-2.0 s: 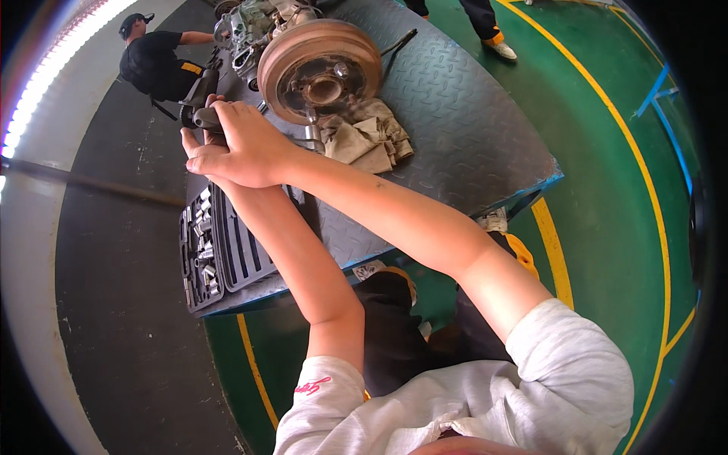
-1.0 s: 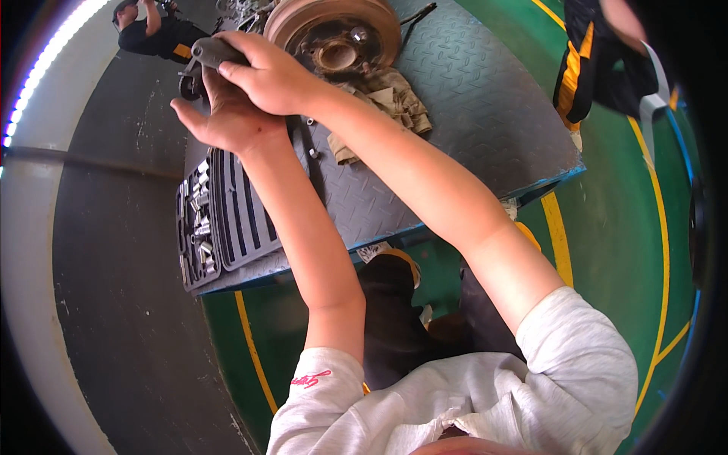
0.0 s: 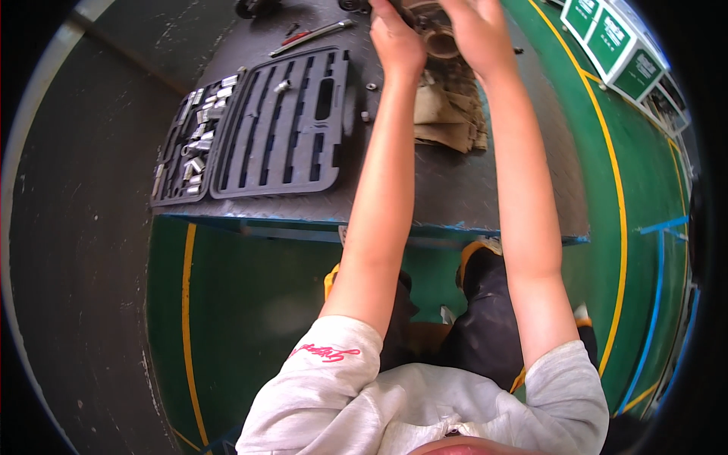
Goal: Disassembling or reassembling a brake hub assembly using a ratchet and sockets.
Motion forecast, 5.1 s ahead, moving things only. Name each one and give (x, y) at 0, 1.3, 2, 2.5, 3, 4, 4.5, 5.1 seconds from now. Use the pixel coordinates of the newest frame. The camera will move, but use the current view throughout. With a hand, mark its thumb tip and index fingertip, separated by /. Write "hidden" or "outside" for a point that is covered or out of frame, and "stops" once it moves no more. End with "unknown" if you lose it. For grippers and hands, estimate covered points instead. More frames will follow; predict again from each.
ratchet wrench with grey grip: hidden (494, 42) outside outside (516, 46) (459, 49) (491, 51) (498, 55)
chrome socket: hidden (429, 43) hidden hidden hidden hidden hidden (444, 71)
left hand: outside/(411, 13) (514, 91)/(513, 28) (439, 18)/(422, 1) (435, 34)/(424, 19) (501, 65)/(497, 54) (460, 72)/(450, 70) (459, 74)/(455, 68) (452, 103)/(459, 60)
right hand: outside (570, 53)/(554, 39) outside outside (519, 17)/(508, 28) (440, 5)/(441, 11) (485, 35)/(487, 47) (511, 3)/(531, 33)

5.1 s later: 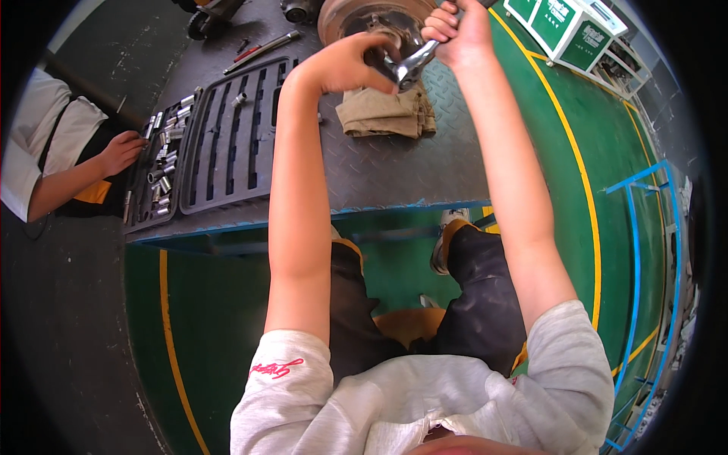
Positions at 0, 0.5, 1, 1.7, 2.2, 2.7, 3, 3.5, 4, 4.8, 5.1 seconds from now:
ratchet wrench with grey grip: (435, 43) (457, 159) (423, 223) (437, 219) (441, 220) (450, 223) (450, 225) (453, 223) (458, 221) (450, 226) (424, 230)
chrome socket: (387, 65) hidden hidden (276, 198) (172, 135) hidden hidden hidden hidden hidden hidden
small metal lug nut: (318, 117) (318, 117) (318, 117) (318, 117) (318, 117) (318, 117) (318, 117) (318, 117) (318, 117) (400, 236) (404, 229)
left hand: (396, 91)/(400, 53) (408, 200)/(409, 183) (393, 248)/(389, 233) (299, 193)/(287, 193) (176, 141)/(165, 139) (177, 141)/(169, 134) (180, 139)/(168, 139) (170, 167)/(165, 164) (293, 118)/(289, 103) (394, 245)/(387, 234) (385, 254)/(379, 239)
right hand: outside/(464, 19) (476, 106)/(471, 149) (390, 248)/(403, 228) (414, 234)/(424, 232) (405, 243)/(425, 230) (420, 258)/(440, 241) (420, 259)/(440, 242) (423, 257)/(441, 240) (422, 255)/(444, 239) (405, 235)/(417, 222) (391, 246)/(395, 236)

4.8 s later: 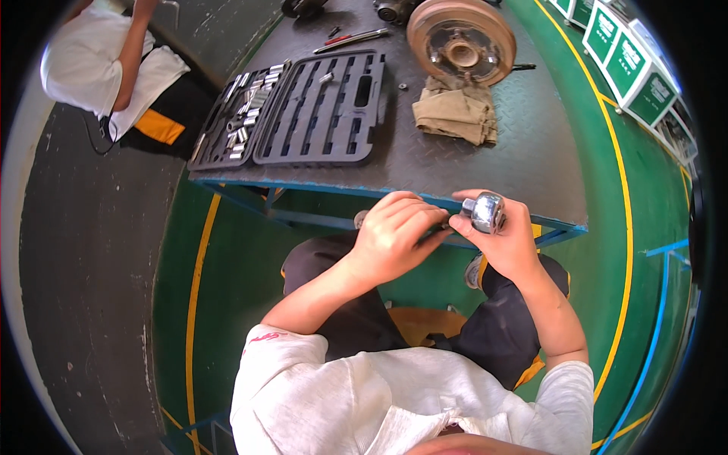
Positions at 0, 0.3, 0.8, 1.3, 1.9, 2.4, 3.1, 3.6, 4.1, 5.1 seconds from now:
ratchet wrench with grey grip: (491, 222) (469, 223) (492, 215) (498, 215) (496, 218) (510, 251) (516, 218) (519, 222) (513, 218) (527, 211)
small metal lug nut: (447, 224) (452, 220) (459, 214) (465, 213) (454, 202) (466, 215) (477, 212) (486, 215) (484, 216) (489, 213)
chrome socket: hidden hidden hidden (239, 110) (427, 191) (451, 204) (460, 211) (438, 192) (233, 109) hidden
left hand: (441, 229)/(438, 214) (431, 236)/(430, 219) (261, 107)/(247, 112) (255, 106)/(242, 114) (416, 183)/(421, 174) (454, 199)/(451, 186) (465, 228)/(455, 176) (434, 200)/(419, 156) (246, 107)/(231, 108) (363, 174)/(344, 153)
right hand: (452, 220)/(465, 212) (437, 230)/(443, 223) (463, 213)/(460, 204) (470, 210)/(467, 202) (461, 215)/(469, 200) (467, 228)/(475, 201) (477, 223)/(478, 203) (489, 226)/(486, 203) (485, 226)/(484, 206) (492, 220)/(491, 202)

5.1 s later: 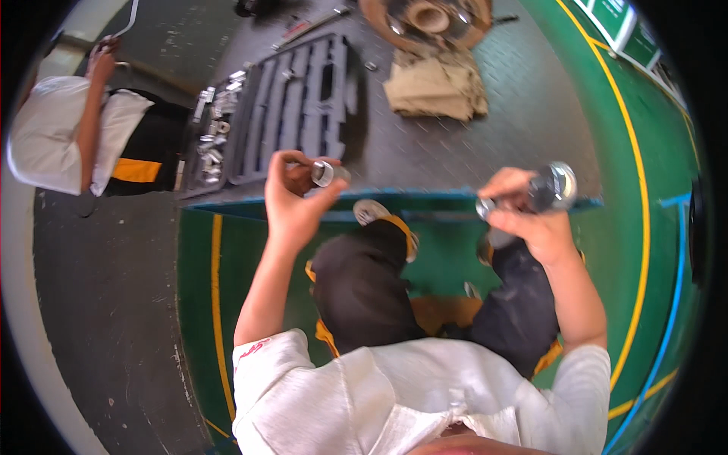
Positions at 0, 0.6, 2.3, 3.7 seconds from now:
ratchet wrench with grey grip: (530, 205) (482, 239) (504, 211) (508, 245)
small metal lug nut: (485, 208) hidden (469, 214) (460, 244)
chrome socket: (322, 174) (435, 232) hidden hidden
chrome socket: hidden hidden (204, 150) (442, 246)
left hand: (337, 181)/(311, 163) (439, 240)/(439, 216) (222, 147)/(212, 142) (452, 265)/(448, 230)
right hand: (488, 220)/(485, 197) (460, 245)/(463, 221) (471, 223)/(481, 210) (466, 262)/(470, 235)

